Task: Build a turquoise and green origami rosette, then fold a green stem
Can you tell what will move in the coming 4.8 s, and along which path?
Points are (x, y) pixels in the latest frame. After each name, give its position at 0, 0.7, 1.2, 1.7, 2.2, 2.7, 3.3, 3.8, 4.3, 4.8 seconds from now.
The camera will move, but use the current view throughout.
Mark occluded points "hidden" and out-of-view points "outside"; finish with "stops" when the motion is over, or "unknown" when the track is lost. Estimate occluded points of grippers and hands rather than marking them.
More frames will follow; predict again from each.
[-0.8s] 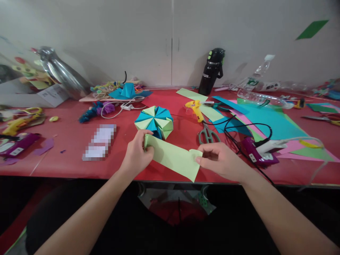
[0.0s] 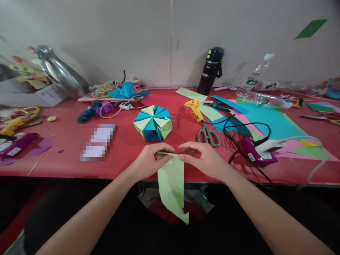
light green paper strip: (172, 183) (174, 181) (184, 173) (183, 171) (185, 171) (185, 170) stops

